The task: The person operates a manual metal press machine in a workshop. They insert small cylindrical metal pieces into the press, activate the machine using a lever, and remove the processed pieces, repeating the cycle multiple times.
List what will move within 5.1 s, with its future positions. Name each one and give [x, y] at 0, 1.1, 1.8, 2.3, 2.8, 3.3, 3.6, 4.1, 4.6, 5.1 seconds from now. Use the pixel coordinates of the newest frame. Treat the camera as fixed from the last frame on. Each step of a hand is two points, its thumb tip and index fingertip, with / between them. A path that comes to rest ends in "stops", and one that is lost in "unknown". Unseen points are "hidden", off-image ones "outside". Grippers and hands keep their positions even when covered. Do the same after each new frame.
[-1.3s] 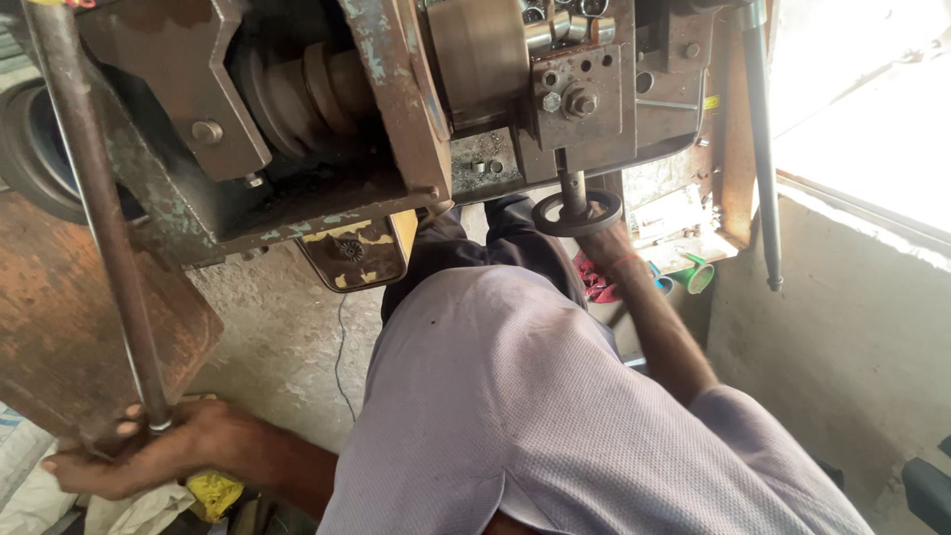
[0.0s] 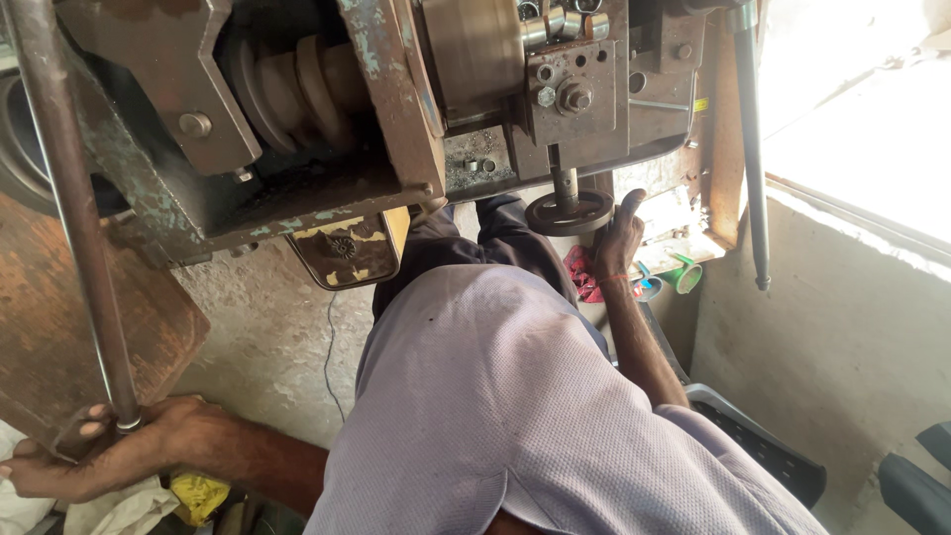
left hand: [39, 486]/[57, 431] [28, 466]/[57, 427] outside/[25, 435] [11, 469]/[27, 433] [16, 472]/[28, 433] [14, 472]/[38, 431] [29, 468]/[46, 428] [9, 467]/[24, 425] [11, 469]/[26, 426] [25, 464]/[35, 422]
right hand: [644, 193]/[590, 209] [556, 215]/[557, 204] [583, 210]/[563, 232] [636, 187]/[592, 218] [587, 211]/[567, 233] [548, 241]/[541, 248] [558, 216]/[551, 207] [542, 220]/[540, 218] [624, 193]/[579, 203] [602, 204]/[597, 206]

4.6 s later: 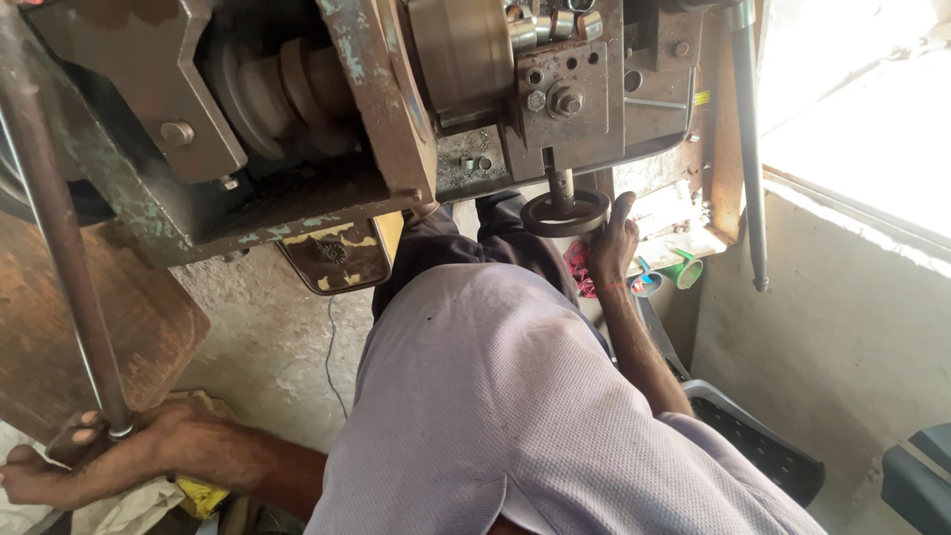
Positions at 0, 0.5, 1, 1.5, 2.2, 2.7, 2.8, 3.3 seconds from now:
right hand: [632, 196]/[585, 205] [609, 207]/[603, 207] [581, 229]/[575, 241] [533, 227]/[531, 218] [616, 202]/[574, 218] [634, 190]/[585, 201] [630, 191]/[586, 212] [579, 226]/[575, 233]

